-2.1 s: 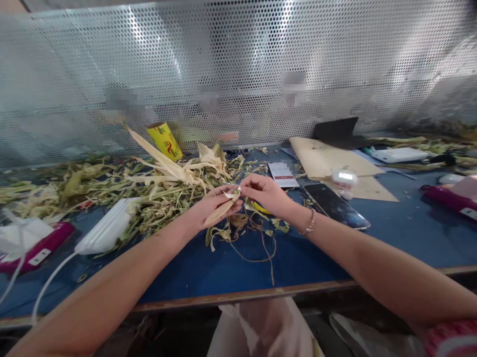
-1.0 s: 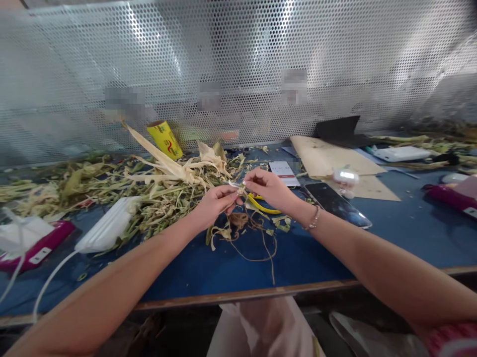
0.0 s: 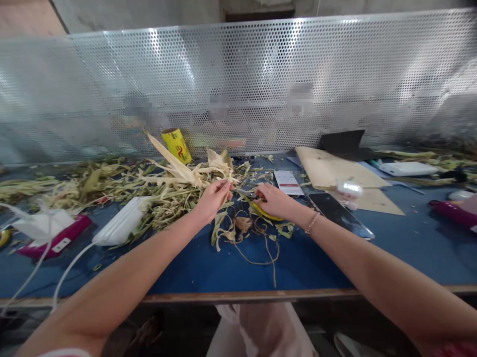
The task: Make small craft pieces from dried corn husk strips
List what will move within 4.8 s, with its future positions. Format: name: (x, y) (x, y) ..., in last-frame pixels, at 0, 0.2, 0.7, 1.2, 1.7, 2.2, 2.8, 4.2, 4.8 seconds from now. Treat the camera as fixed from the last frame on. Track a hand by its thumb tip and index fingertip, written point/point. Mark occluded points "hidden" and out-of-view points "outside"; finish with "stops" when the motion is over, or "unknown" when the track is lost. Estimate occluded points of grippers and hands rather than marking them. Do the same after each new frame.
small folded corn husk strip: (226, 195) (222, 194) (182, 178) (162, 193) (144, 206) stops
bunch of dried corn husks: (186, 175) (186, 175) (186, 175) (186, 175) (186, 175) (188, 175) (180, 179) (213, 173) (214, 176)
left hand: (233, 183)/(233, 185) (231, 181)/(232, 184) (191, 172)/(193, 172) (161, 199)/(160, 201) (169, 187)/(165, 182) (188, 177)/(192, 178) (179, 180)/(172, 165) (219, 197)/(232, 190) (220, 192)/(208, 181)
right hand: (257, 200)/(256, 196) (256, 202)/(255, 194) (257, 201)/(253, 198) (256, 201)/(253, 198) (256, 201)/(253, 197) (255, 202)/(251, 197) (252, 203)/(250, 197) (259, 200)/(240, 189) (252, 198)/(241, 189)

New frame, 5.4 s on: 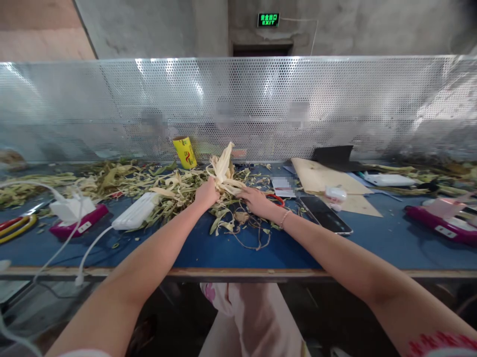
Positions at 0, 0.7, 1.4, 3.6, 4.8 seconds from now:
bunch of dried corn husks: (223, 176) (242, 169) (246, 182) hidden (214, 170)
broad pointed corn husk leaf: hidden hidden hidden (250, 175) (237, 189)
left hand: (217, 193)/(215, 183) (226, 191)/(229, 175) (223, 189)/(234, 174) unknown
right hand: (246, 200)/(236, 198) (248, 196)/(235, 184) (250, 200)/(234, 192) (260, 177)/(253, 179) (249, 197)/(237, 201)

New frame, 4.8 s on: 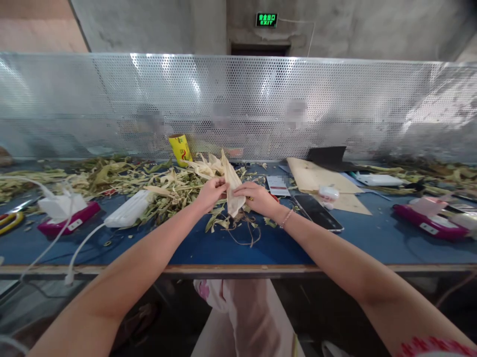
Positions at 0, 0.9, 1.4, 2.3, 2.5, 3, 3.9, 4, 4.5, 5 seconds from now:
yellow and red handled scissors: (261, 200) (261, 200) (261, 200) (253, 199) (253, 196) (247, 188) stops
broad pointed corn husk leaf: (233, 186) (234, 178) (230, 177) (213, 178) (213, 175) (203, 166) (211, 169) stops
left hand: (233, 184)/(229, 185) (232, 189)/(230, 187) (230, 182)/(229, 185) (216, 174)/(215, 174) (210, 173)/(210, 173) (200, 170)/(199, 167) (211, 175)/(213, 172) (209, 175)/(212, 171) (211, 175)/(215, 170) (207, 174)/(210, 170)
right hand: (244, 195)/(232, 199) (243, 193)/(232, 195) (246, 192)/(234, 195) (256, 202)/(258, 200) (256, 200)/(259, 201) (243, 192)/(251, 191) stops

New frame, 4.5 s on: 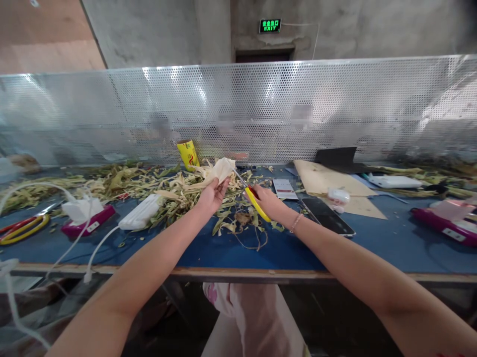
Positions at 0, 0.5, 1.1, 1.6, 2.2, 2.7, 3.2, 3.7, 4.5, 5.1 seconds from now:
yellow and red handled scissors: (249, 190) (250, 190) (252, 188) (252, 185) (255, 187) (255, 185) (257, 184) (258, 182) (254, 187) (254, 186)
broad pointed corn husk leaf: (220, 172) (217, 173) (221, 175) (219, 176) (218, 181) (241, 190) (242, 187) (242, 184) (238, 191) (238, 192)
left hand: (218, 179)/(221, 174) (214, 178)/(217, 174) (222, 179)/(226, 179) (221, 179)/(222, 177) (227, 185)/(223, 179) (246, 200)/(243, 186) (236, 188)/(237, 186) (232, 185)/(234, 191) (231, 182)/(231, 189) (228, 184)/(228, 192)
right hand: (244, 194)/(250, 197) (246, 195)/(254, 196) (247, 193)/(253, 196) (247, 190)/(255, 197) (252, 190)/(260, 193) (244, 192)/(252, 188) (247, 192)/(256, 187) (248, 190)/(257, 184) (243, 196)/(253, 189) (244, 195)/(255, 188)

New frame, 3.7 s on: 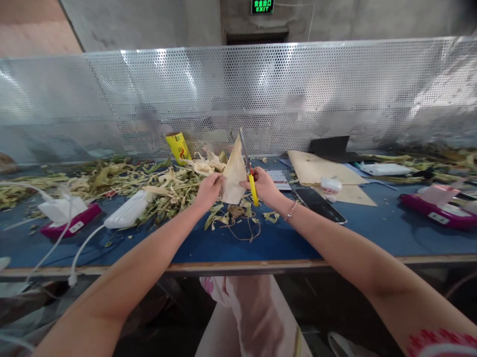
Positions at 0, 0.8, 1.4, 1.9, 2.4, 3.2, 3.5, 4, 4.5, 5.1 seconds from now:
yellow and red handled scissors: (250, 175) (246, 180) (246, 179) (247, 178) (250, 175) (253, 171) (252, 173) (252, 174) (247, 184) (247, 187)
broad pointed corn husk leaf: (234, 177) (229, 185) (230, 185) (233, 186) (232, 186) (234, 183) (232, 180) (227, 175) (185, 167) (190, 167)
left hand: (224, 178)/(225, 185) (222, 176)/(223, 182) (219, 177)/(220, 185) (225, 175)/(224, 182) (226, 176)/(221, 180) (234, 185)/(232, 183) (232, 179)/(230, 184) (219, 174)/(219, 178) (187, 163)/(190, 165) (188, 160)/(193, 166)
right hand: (240, 183)/(249, 176) (235, 189)/(245, 182) (236, 188)/(247, 181) (237, 186)/(248, 180) (237, 184)/(248, 178) (239, 180)/(251, 175) (239, 181)/(251, 175) (240, 180)/(252, 176) (243, 193)/(253, 182) (242, 195)/(253, 191)

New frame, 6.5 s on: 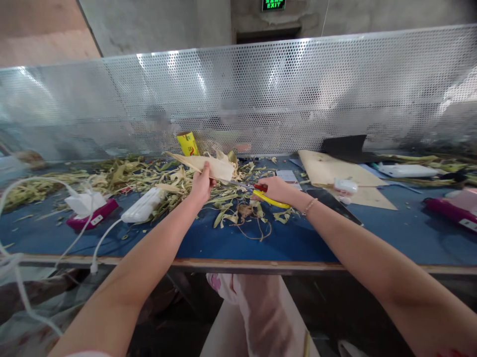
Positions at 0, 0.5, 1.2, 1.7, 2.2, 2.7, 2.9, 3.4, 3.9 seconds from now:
left hand: (208, 161)/(208, 169) (205, 160)/(206, 170) (203, 157)/(204, 167) (207, 157)/(209, 168) (207, 157)/(208, 168) (200, 157)/(203, 168) (199, 156)/(202, 167) (207, 159)/(208, 170) (207, 159)/(209, 170)

